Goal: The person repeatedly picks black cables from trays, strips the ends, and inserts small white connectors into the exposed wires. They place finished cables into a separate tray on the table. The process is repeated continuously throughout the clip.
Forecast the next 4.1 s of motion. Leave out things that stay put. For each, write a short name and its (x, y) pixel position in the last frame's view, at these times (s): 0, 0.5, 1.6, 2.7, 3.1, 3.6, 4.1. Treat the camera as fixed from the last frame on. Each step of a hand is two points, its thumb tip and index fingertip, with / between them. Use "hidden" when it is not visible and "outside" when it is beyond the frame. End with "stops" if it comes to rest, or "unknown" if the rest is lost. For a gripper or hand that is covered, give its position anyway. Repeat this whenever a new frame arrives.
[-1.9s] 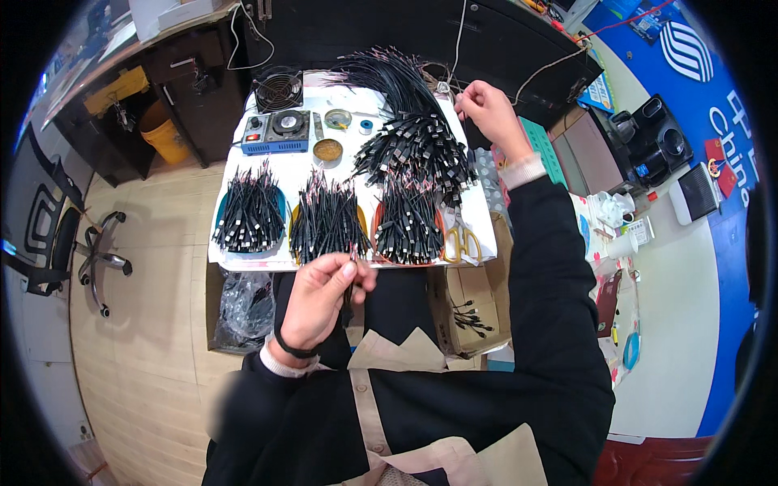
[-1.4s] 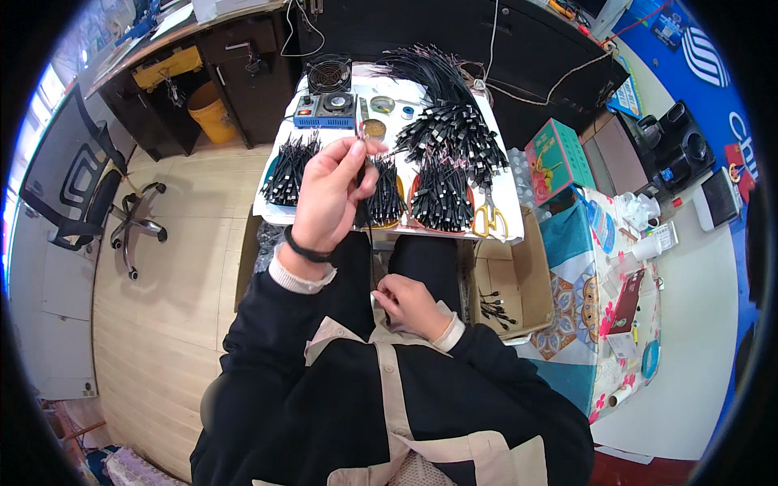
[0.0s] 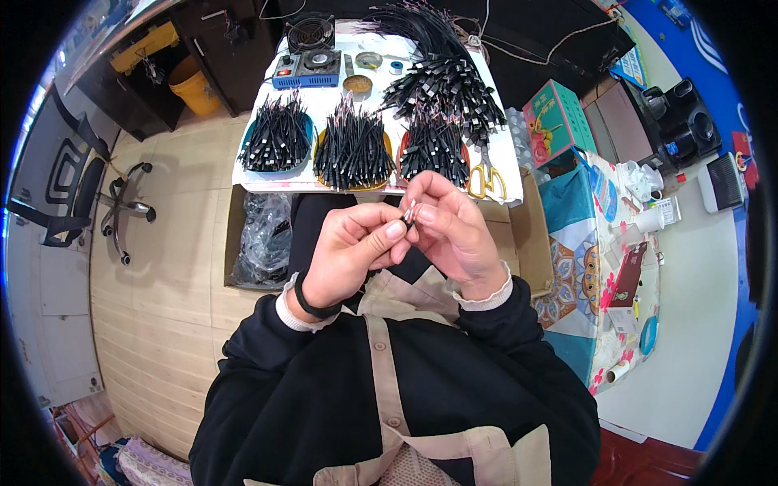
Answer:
bunch of black cables with stripped ends: (401, 226) (409, 236) (392, 242) (402, 261) (402, 249) (366, 250) (401, 253)
left hand: (399, 223)/(413, 232) (410, 239)/(422, 239) (390, 246)/(396, 255) (397, 265)/(401, 259) (395, 258)/(398, 244) (397, 257)/(404, 239) (397, 255)/(402, 250)
right hand: (423, 207)/(412, 197) (420, 214)/(408, 203) (427, 231)/(421, 209) (420, 261)/(429, 253) (424, 251)/(430, 237) (423, 241)/(417, 250) (415, 257)/(418, 241)

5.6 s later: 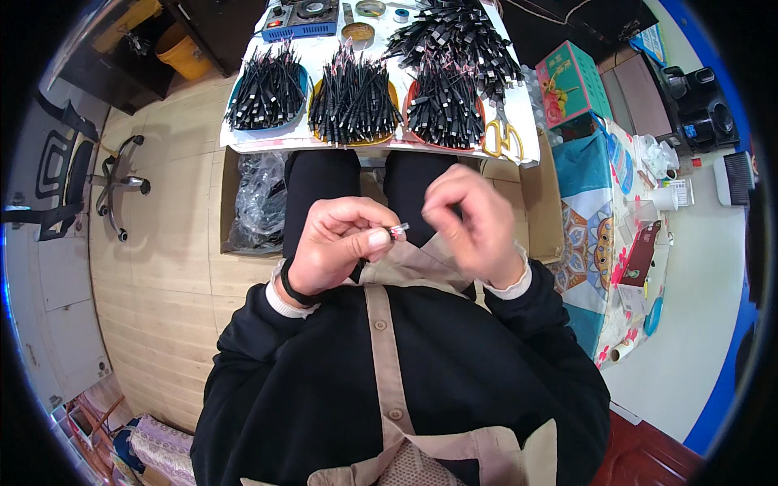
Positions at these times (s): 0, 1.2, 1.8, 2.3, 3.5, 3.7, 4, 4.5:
bunch of black cables with stripped ends: (387, 232) (396, 228) (387, 239) (391, 199) (335, 52) (334, 48) (312, 23) (282, 20)
left hand: (383, 239)/(395, 230) (392, 232)/(404, 224) (388, 225)/(408, 227) (392, 202)/(404, 192) (356, 34)/(358, 33) (356, 31)/(358, 28) (330, 15)/(333, 12) (292, 14)/(293, 11)
right hand: (428, 209)/(435, 200) (418, 232)/(424, 213) (411, 234)/(418, 216) (407, 200)/(414, 188) (369, 220)/(363, 220) stops

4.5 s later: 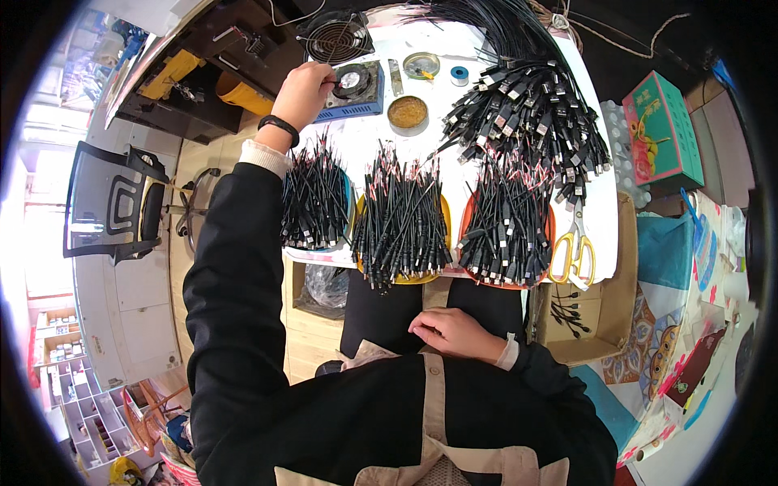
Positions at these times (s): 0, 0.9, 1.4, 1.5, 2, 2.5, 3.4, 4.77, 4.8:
bunch of black cables with stripped ends: (319, 95) (285, 141) (581, 390) (655, 437) hidden hidden hidden hidden hidden
left hand: (328, 85)/(329, 81) (314, 101)/(311, 92) (400, 419)/(410, 349) (370, 373)/(376, 320) (320, 272)/(321, 254) (306, 182)/(294, 184) (287, 173)/(284, 178) (380, 334)/(400, 338) (384, 339)/(404, 343)
right hand: (417, 333)/(414, 328) (416, 341)/(413, 336) (506, 416)/(508, 396) (656, 445)/(647, 426) (566, 248)/(564, 241) (571, 267)/(569, 264) (462, 245)/(466, 241) (394, 365)/(411, 368) (392, 368)/(411, 370)

